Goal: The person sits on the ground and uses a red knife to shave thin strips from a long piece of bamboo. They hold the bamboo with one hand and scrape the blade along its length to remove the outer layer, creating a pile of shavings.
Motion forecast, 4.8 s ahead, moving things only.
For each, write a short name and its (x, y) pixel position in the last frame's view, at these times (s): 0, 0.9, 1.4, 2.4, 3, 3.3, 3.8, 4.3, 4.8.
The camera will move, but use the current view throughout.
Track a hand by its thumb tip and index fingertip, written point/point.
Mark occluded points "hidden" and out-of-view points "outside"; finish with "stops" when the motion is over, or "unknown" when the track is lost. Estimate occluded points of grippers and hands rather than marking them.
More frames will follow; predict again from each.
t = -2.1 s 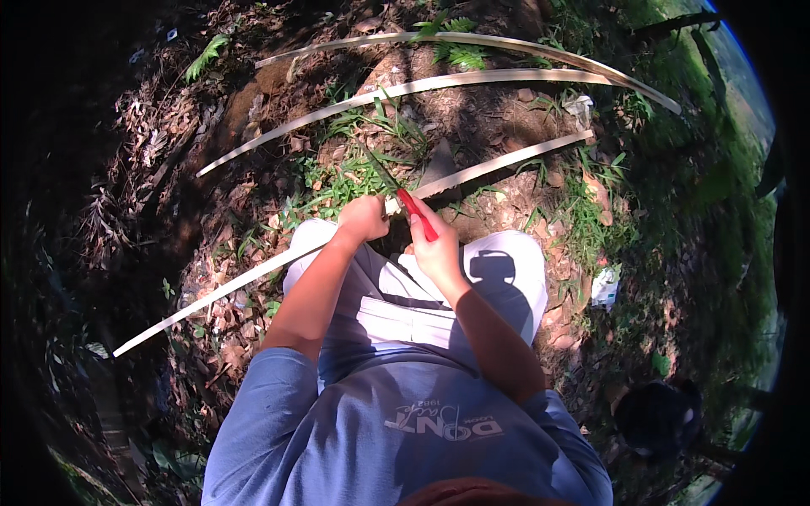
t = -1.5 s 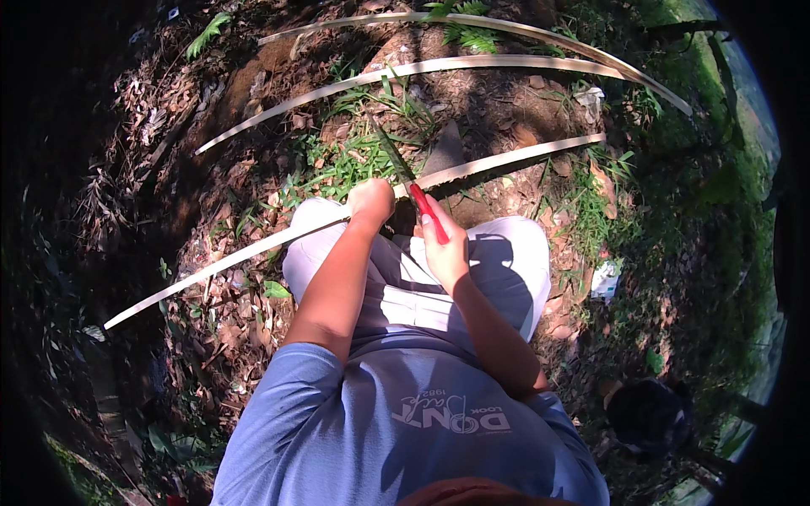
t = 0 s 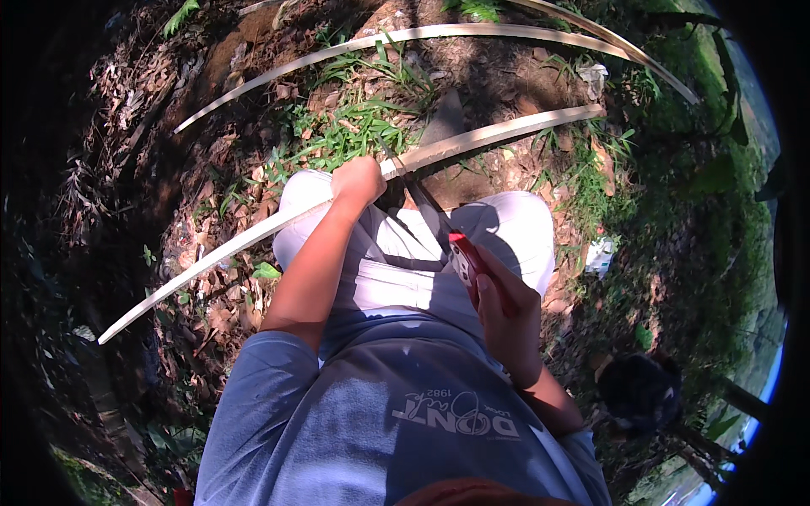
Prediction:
red-handled saw knife: (452, 234) (431, 187) (403, 164) (364, 161) (399, 158) (453, 231) (459, 205) (397, 156) (371, 135)
long pale bamboo strip: (386, 171) (388, 172) (384, 169) (342, 167) (377, 156) (368, 152) stops
left hand: (371, 182)/(368, 181) (371, 182)/(370, 185) (372, 180)/(366, 180) (347, 183)/(329, 183) (364, 163)/(358, 160) (353, 161)/(348, 161) stops
right hand: (480, 282)/(479, 252) (452, 224)/(452, 201) (418, 192)/(420, 172) (380, 197)/(381, 171) (426, 192)/(424, 172) (483, 274)/(479, 248) (493, 243)/(489, 215) (420, 189)/(417, 165) (388, 161)/(387, 140)

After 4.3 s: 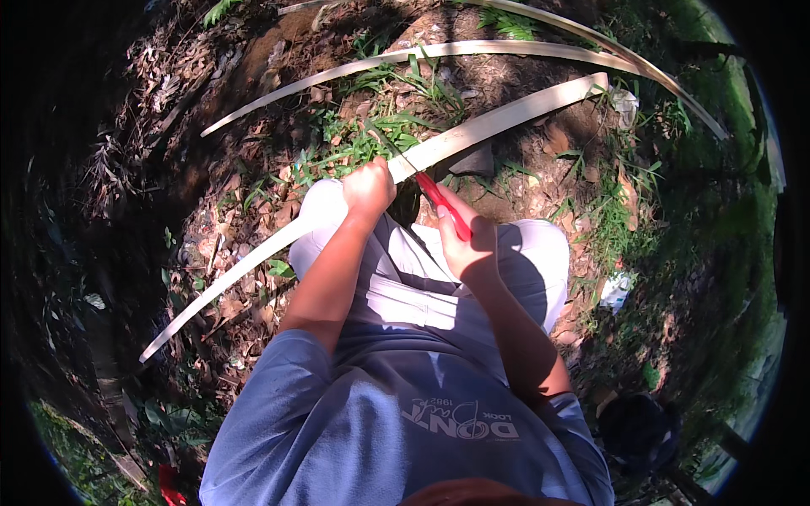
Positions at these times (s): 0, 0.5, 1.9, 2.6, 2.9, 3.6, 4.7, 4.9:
red-handled saw knife: (419, 177) (396, 152) (383, 142) (455, 250) (474, 267) (456, 225) (399, 152) (401, 153)
long pale bamboo strip: (396, 170) (390, 168) (393, 177) (392, 170) (393, 170) (340, 197) stops
right hand: (438, 212)/(438, 188) (410, 180)/(412, 159) (394, 165)/(398, 145) (479, 290)/(481, 262) (499, 315)/(500, 284) (492, 263)/(489, 246) (431, 167)/(428, 154) (430, 170)/(430, 156)

